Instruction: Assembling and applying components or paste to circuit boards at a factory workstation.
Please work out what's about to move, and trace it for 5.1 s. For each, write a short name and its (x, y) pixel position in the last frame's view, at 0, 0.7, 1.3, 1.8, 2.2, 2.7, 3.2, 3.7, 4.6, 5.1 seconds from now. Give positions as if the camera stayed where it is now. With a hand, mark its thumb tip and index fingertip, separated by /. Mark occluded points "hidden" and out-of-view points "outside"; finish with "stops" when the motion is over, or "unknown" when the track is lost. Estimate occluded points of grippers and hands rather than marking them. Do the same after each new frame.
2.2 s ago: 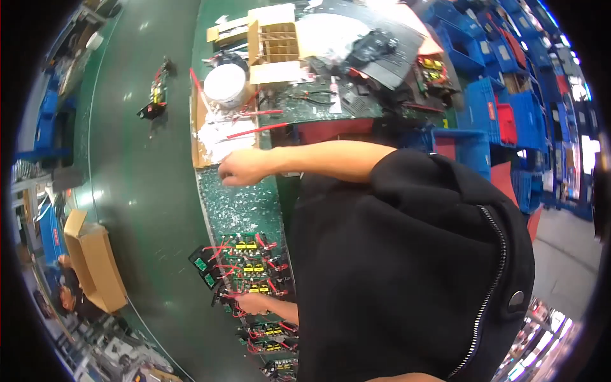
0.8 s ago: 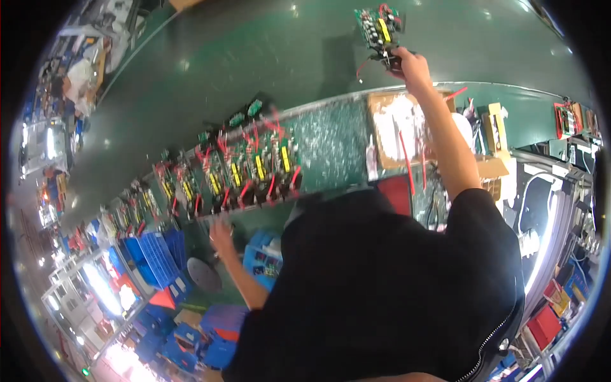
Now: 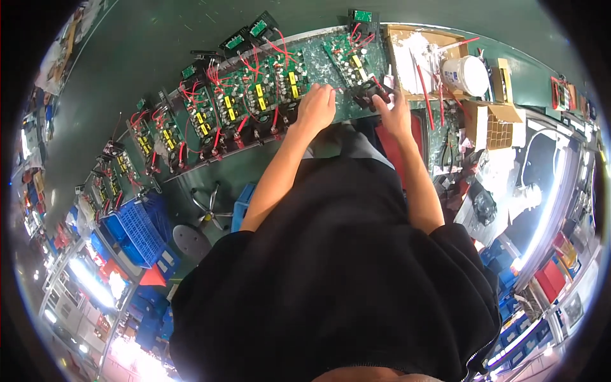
green circuit board with yellow transformers and wired black panels: (358, 68) (357, 57) (351, 55) (352, 61) (353, 61) (355, 56) (356, 60) (355, 61) (358, 66) (358, 66)
white glue tube with red print: (389, 82) (389, 82) (389, 82) (389, 82) (389, 82) (389, 82) (389, 82) (386, 86) (382, 92) (400, 104)
left hand: (335, 92)/(333, 93) (349, 87)/(345, 79) (344, 75)/(344, 77) (326, 68)/(315, 60) (270, 91)/(259, 86) (261, 95)/(250, 90) (270, 101)/(262, 96) (269, 100)/(262, 95) (364, 85)/(358, 86) (395, 92)/(392, 100)
right hand: (382, 96)/(390, 90) (354, 86)/(351, 78) (354, 78)/(354, 73) (350, 63)/(354, 63) (350, 65)/(354, 66) (345, 63)/(349, 64) (349, 63)/(356, 60) (347, 62)/(357, 59) (393, 105)/(397, 110) (421, 112)/(416, 103)

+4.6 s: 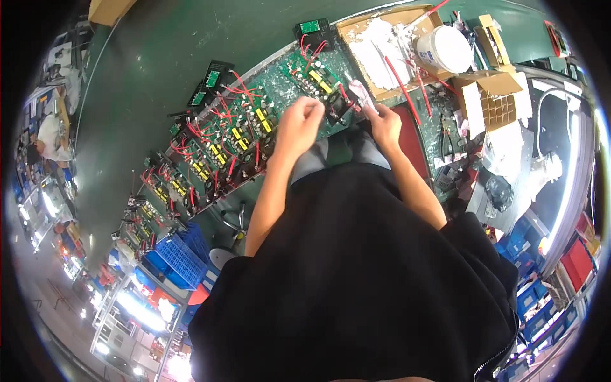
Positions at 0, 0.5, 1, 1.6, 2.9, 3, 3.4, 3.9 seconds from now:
white glue tube with red print: (361, 95) (370, 111) (358, 89) (337, 79) (334, 82) stops
left hand: (324, 106)/(320, 107) (355, 106)/(356, 113) (324, 95)/(327, 102) (306, 92)/(303, 97) stops
right hand: (371, 107)/(379, 110) (387, 121)/(383, 109) (340, 77)/(338, 79) (315, 73)/(322, 72) (315, 76)/(322, 77) stops

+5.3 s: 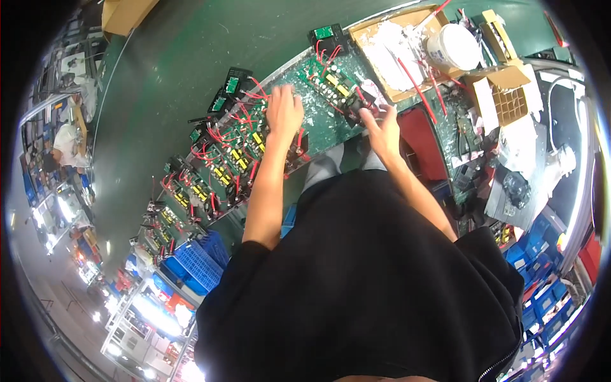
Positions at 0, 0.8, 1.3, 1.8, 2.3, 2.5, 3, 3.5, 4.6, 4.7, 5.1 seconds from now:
green circuit board with yellow transformers and wired black panels: (337, 88) (340, 85) (340, 84) (340, 88) (339, 84) (340, 85) (340, 84) (343, 86) (343, 86) (343, 86) (349, 82)
red-handled paste brush: (414, 84) (414, 84) (414, 84) (414, 84) (414, 84) (414, 84) (414, 84) (414, 84) (430, 71) (433, 74) (433, 97)
left hand: (298, 98)/(294, 90) (332, 94)/(347, 65) (330, 93)/(345, 69) (333, 90)/(345, 69) (290, 105)/(283, 90) (261, 130)/(251, 120) (254, 138)/(244, 130) (283, 127)/(279, 123) (287, 162)/(284, 160) (293, 132)/(288, 128) (316, 86)/(318, 58)
right hand: (369, 109)/(384, 107) (348, 101)/(354, 67) (342, 97)/(353, 76) (344, 99)/(352, 75) (352, 100)/(356, 73) (358, 102)/(357, 73) (361, 91)/(362, 62) (438, 122)/(429, 124) (432, 70)/(434, 66) (430, 71)/(432, 68) (431, 91)/(434, 89)

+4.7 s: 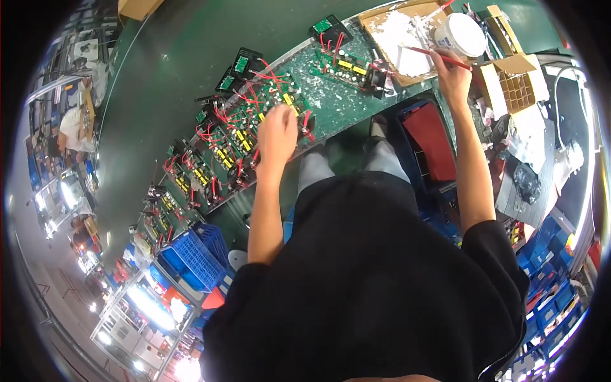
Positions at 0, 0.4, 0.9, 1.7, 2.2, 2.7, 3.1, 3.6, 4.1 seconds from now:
green circuit board with yellow transformers and wired black panels: (350, 69) (350, 69) (351, 66) (344, 68) (358, 83) (362, 92) stops
red-handled paste brush: (437, 56) (438, 79) (435, 91) (440, 97) (427, 163) (351, 145) (350, 141) (349, 142) (341, 142)
left hand: (296, 113)/(292, 110) (321, 72)/(323, 45) (323, 59)/(335, 26) (308, 44)/(304, 50) (303, 69)/(294, 46) (336, 99)/(330, 56) (342, 87)/(332, 53) (340, 80)/(329, 56) (340, 80)/(328, 56)
right hand: (435, 53)/(436, 51) (437, 73)/(440, 72) (430, 83)/(435, 79) (436, 90)/(438, 87) (431, 164)/(432, 161) (354, 143)/(361, 140) (354, 136)/(361, 135) (352, 138)/(359, 136) (346, 138)/(352, 137)

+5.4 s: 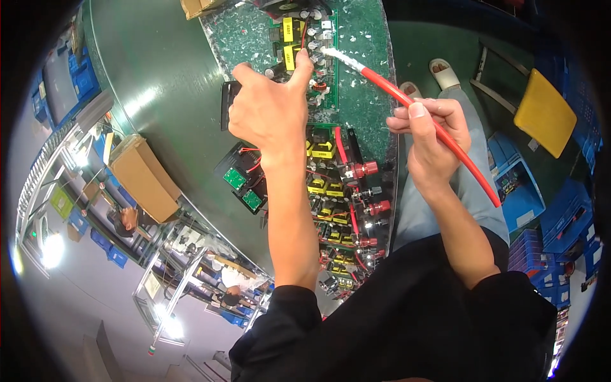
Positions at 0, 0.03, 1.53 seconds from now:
red-handled paste brush: (424, 116) (424, 114) (384, 133)
right hand: (420, 105)/(421, 100) (419, 105)/(420, 101) (382, 133)/(380, 118)

